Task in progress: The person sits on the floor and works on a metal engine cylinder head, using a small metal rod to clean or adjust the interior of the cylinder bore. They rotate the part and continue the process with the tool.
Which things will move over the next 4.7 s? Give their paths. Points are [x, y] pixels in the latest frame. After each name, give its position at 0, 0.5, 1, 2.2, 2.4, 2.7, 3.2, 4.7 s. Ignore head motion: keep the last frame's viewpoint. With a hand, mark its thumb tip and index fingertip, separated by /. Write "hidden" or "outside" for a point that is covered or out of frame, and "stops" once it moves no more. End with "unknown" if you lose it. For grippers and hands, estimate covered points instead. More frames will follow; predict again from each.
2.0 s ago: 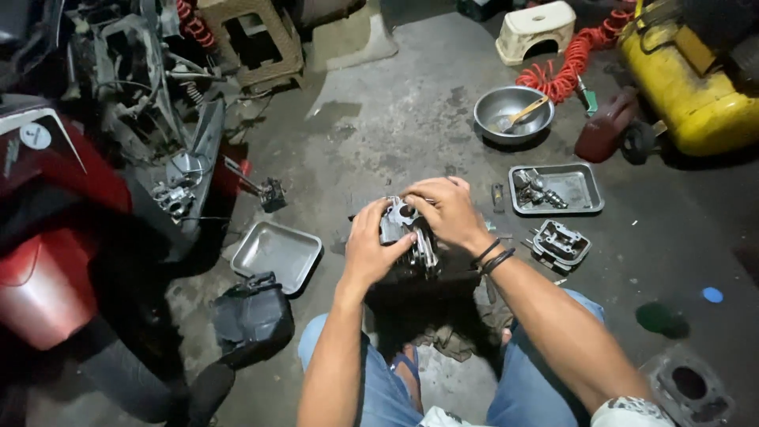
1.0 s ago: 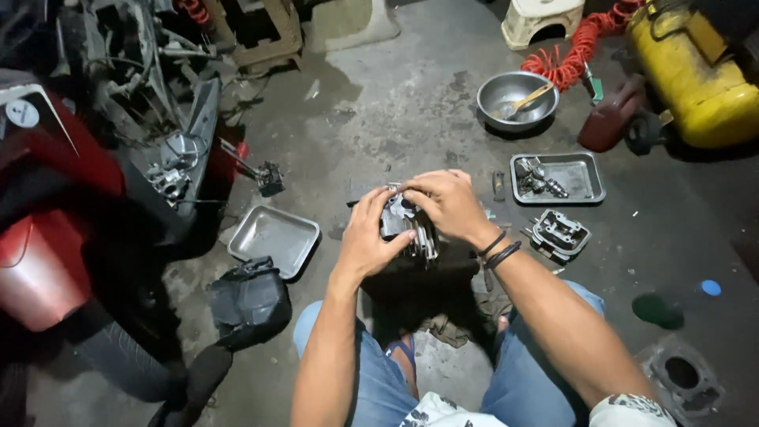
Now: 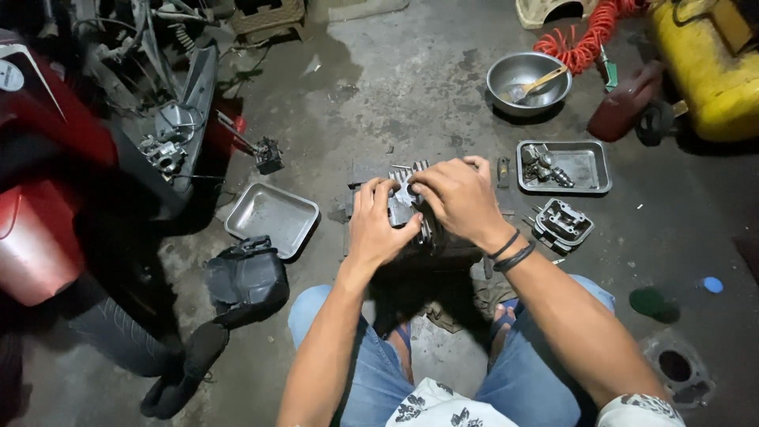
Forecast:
finned metal engine cylinder head: [404, 209] [408, 209] [408, 209] [410, 213] [407, 214] [408, 213] [412, 215] [420, 210]
right hand: [416, 186]/[414, 178] [418, 183]/[415, 177] [418, 185]/[415, 178] [423, 184]/[420, 179] [423, 184]/[420, 179] [419, 185]/[415, 180] [422, 180]/[421, 176] [460, 152]/[448, 153]

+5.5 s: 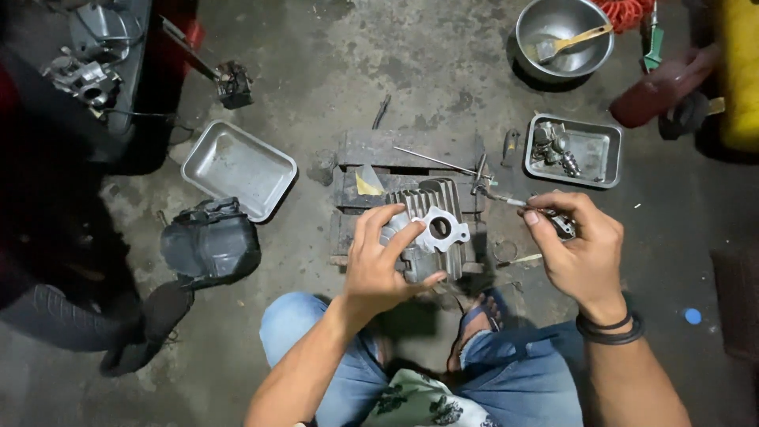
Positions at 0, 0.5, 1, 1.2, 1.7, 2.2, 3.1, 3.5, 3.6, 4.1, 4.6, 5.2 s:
small metal rod tool: [517, 203] [518, 230] [506, 255] [477, 266] [448, 253] hidden hidden hidden hidden hidden [452, 225] [444, 222]
left hand: [441, 273]/[419, 224] [430, 275]/[423, 238] [410, 300]/[428, 256] [414, 299]/[431, 261] [411, 283]/[433, 252] [439, 288]/[428, 247] [445, 289]/[429, 245] [446, 282]/[427, 233] [444, 276]/[424, 228] [441, 284]/[423, 222] [403, 270]/[405, 212] [418, 261]/[413, 219]
right hand: [532, 218]/[537, 203] [542, 232]/[541, 223] [533, 255]/[527, 253] [489, 270]/[491, 269] [453, 257]/[459, 253] [444, 252]/[453, 249] [441, 251]/[449, 247] [447, 234]/[455, 233] [451, 229]/[458, 229] [443, 213]/[451, 213] [451, 212]/[451, 214] [449, 206]/[453, 211]

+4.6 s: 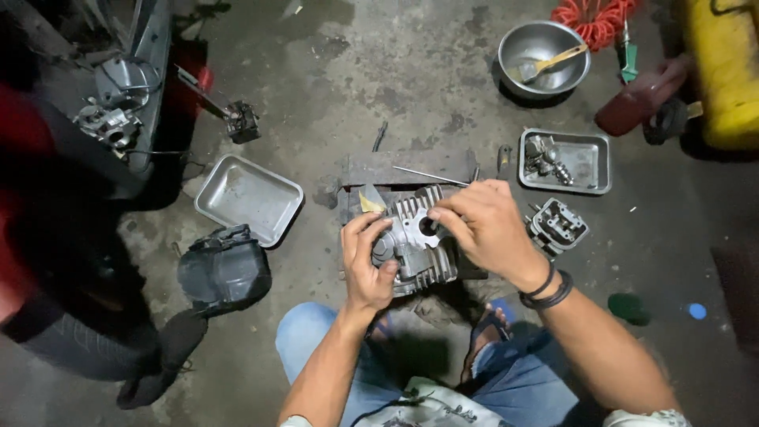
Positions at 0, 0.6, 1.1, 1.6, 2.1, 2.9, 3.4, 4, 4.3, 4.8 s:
left hand: [395, 269]/[393, 220] [408, 260]/[401, 225] stops

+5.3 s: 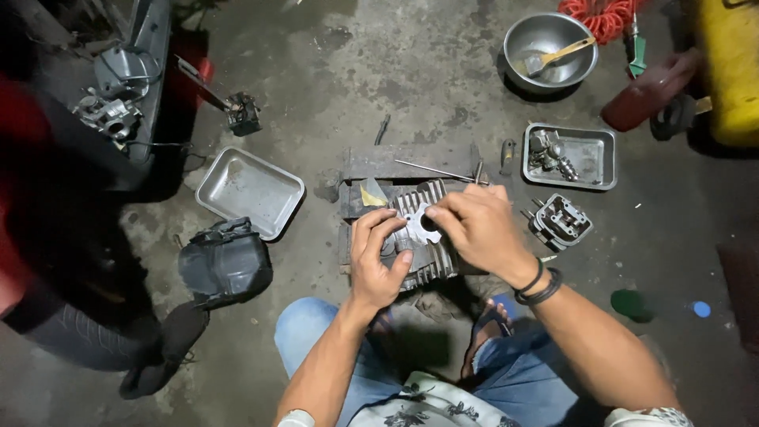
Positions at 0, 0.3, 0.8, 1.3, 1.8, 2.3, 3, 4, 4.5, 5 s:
finned metal engine cylinder head: [419, 236] [418, 236] [419, 237] [421, 238] [420, 237] [419, 238] [419, 237] [421, 245] [419, 244] [418, 253]
left hand: [413, 251]/[405, 221] [411, 250]/[406, 220] [411, 250]/[406, 221] [411, 252]/[408, 224] [414, 253]/[409, 225] [415, 252]/[409, 225] [415, 253]/[409, 225] [416, 255]/[411, 223] [415, 253]/[410, 223] [396, 245]/[389, 213]
right hand: [432, 210]/[440, 217] [428, 209]/[435, 216] [430, 210]/[440, 217] [430, 212]/[438, 218] [430, 216]/[438, 223] [429, 216]/[436, 224] [431, 216]/[438, 221] [439, 208]/[452, 216] [430, 214]/[439, 219] [478, 186]/[473, 192]

